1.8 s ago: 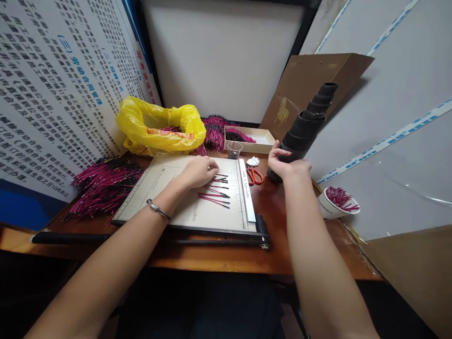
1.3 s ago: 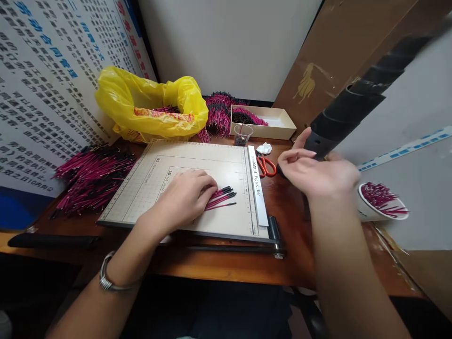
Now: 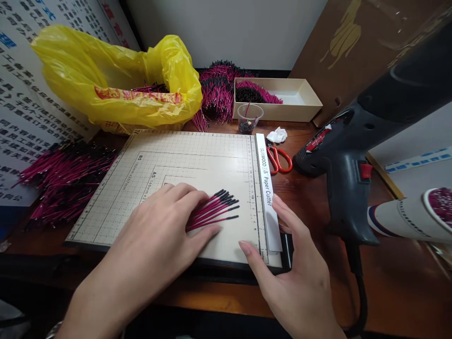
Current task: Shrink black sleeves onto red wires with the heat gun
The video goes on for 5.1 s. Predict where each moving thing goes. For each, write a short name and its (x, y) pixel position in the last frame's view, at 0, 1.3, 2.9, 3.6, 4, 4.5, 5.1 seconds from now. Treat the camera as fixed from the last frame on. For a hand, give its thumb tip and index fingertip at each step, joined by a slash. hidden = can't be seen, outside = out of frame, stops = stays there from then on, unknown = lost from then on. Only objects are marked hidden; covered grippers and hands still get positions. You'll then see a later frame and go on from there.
bunch of red wires with black sleeves: hidden hidden hidden (56, 142) (11, 98) (192, 52) (210, 174)
left hand: (215, 217)/(207, 205) (146, 81)/(145, 79) unknown
right hand: (247, 236)/(272, 203) (251, 237)/(274, 206) (249, 235)/(272, 199) (249, 236)/(273, 200) (248, 235)/(272, 200) (249, 235)/(272, 201) (242, 221)/(258, 188)

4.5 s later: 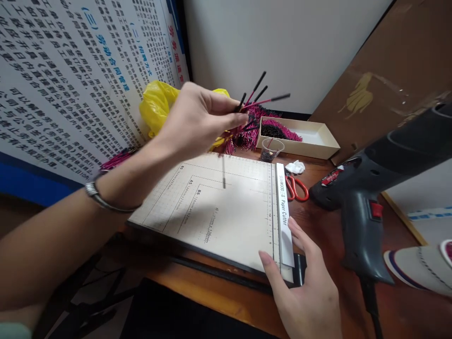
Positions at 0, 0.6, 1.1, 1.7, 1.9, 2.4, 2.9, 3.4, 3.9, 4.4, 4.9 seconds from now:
bunch of red wires with black sleeves: (244, 111) (234, 190) (234, 196) (237, 207) (237, 208) (230, 203) (230, 203) (240, 213) (237, 215) (238, 217) (241, 213)
single red wire: hidden hidden hidden (248, 206) (247, 205) (142, 148) hidden hidden hidden hidden hidden
left hand: (246, 124)/(246, 121) (236, 193)/(241, 189) (233, 205)/(242, 196) (237, 210)/(242, 206) (241, 207)/(242, 210) (147, 150)/(140, 156) (201, 183)/(205, 174) (231, 212)/(236, 214) (235, 213)/(243, 208) (228, 199)/(237, 205) (231, 211)/(239, 215)
right hand: (265, 247)/(288, 221) (261, 232)/(276, 208) (251, 232)/(269, 207) (256, 210)/(252, 214) (258, 205)/(254, 208) (253, 237)/(265, 211) (250, 233)/(263, 210) (255, 235)/(259, 219) (255, 237)/(260, 217) (252, 237)/(262, 216) (258, 237)/(261, 221)

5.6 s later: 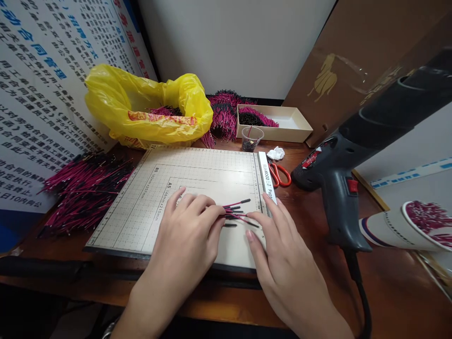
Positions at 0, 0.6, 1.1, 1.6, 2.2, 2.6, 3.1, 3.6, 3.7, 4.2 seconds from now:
single red wire with black sleeve: (242, 219) (236, 229) (229, 245) (229, 253) (222, 255) (219, 253) (222, 252) (224, 244) (224, 240) (223, 238)
left hand: (218, 213)/(225, 219) (214, 224)/(224, 232) (222, 239)/(229, 255) (229, 247)/(216, 272) (225, 244)/(214, 274) (230, 246)/(225, 271) (228, 245)/(227, 269) (201, 239)/(205, 235) (203, 241)/(210, 238) (196, 226)/(206, 228)
right hand: (251, 231)/(248, 216) (251, 236)/(249, 234) (253, 246)/(243, 246) (257, 250)/(243, 253) (254, 251)/(242, 254) (255, 252)/(241, 257) (254, 250)/(242, 253) (247, 244)/(241, 240) (245, 244)/(239, 235) (246, 243)/(242, 239)

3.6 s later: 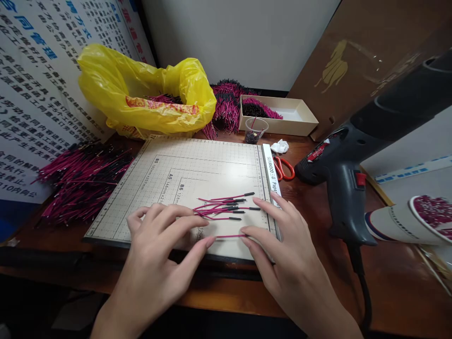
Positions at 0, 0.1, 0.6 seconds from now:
left hand: (205, 231)/(209, 228) (207, 233)/(214, 230) (199, 218)/(210, 220)

